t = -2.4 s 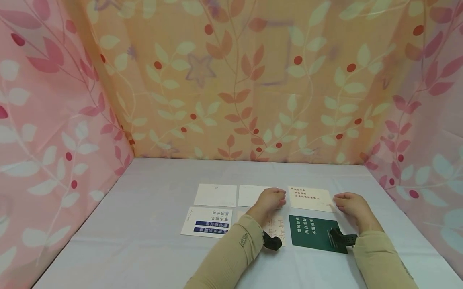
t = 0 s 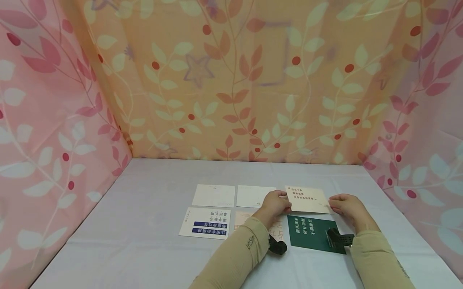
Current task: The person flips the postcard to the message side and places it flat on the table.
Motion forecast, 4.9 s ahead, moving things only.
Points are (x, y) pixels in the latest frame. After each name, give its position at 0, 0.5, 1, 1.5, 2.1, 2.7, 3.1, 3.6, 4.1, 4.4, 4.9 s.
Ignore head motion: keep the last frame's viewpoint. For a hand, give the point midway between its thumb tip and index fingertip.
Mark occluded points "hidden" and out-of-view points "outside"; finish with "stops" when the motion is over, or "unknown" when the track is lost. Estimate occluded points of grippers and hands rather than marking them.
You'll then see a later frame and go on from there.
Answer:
left hand: (290, 200) (290, 201) (289, 201) (287, 198) (286, 194) (285, 192) (285, 194) (284, 194) (281, 193) stops
right hand: (330, 203) (331, 201) (331, 200) (331, 198) (333, 194) (333, 187) (330, 190) (328, 195) stops

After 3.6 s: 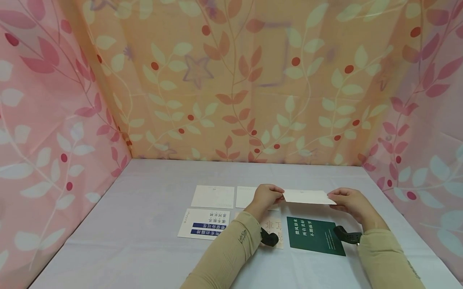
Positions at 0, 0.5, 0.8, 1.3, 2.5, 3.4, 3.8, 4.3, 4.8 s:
left hand: (283, 195) (280, 194) (279, 194) (279, 196) (280, 195) (280, 195) (280, 196) (280, 196) (283, 205)
right hand: (327, 197) (325, 199) (324, 200) (325, 198) (325, 201) (327, 202) (327, 203) (331, 202) (334, 206)

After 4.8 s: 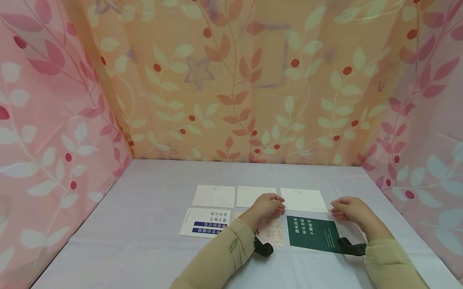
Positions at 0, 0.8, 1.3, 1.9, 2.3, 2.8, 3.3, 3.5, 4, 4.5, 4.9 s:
left hand: (283, 203) (286, 216) (286, 217) (286, 216) (286, 215) (286, 215) (285, 213) (286, 213) (292, 214) (294, 218) (292, 214)
right hand: (333, 205) (341, 218) (341, 221) (341, 221) (340, 221) (340, 221) (340, 221) (340, 220) (339, 221) (338, 220) (335, 220)

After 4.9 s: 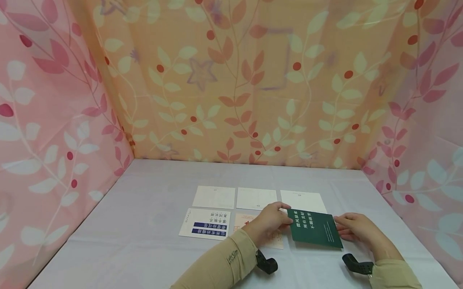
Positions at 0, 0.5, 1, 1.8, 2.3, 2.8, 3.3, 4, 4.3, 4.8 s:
dark green postcard with white back: (314, 228) (312, 224) (312, 221) (311, 217) (313, 216) (313, 212) (312, 215) (312, 216) (311, 217) (309, 219)

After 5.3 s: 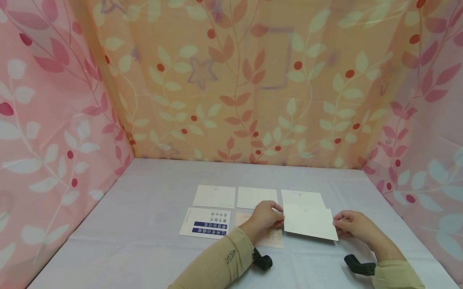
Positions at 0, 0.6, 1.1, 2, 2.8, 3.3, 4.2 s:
dark green postcard with white back: (309, 222) (312, 228) (315, 231) (309, 236) stops
left hand: (284, 217) (287, 226) (289, 228) (288, 224) (276, 220) (264, 215) (240, 212)
right hand: (333, 224) (335, 227) (336, 227) (337, 228) (317, 217) (301, 212) (285, 214)

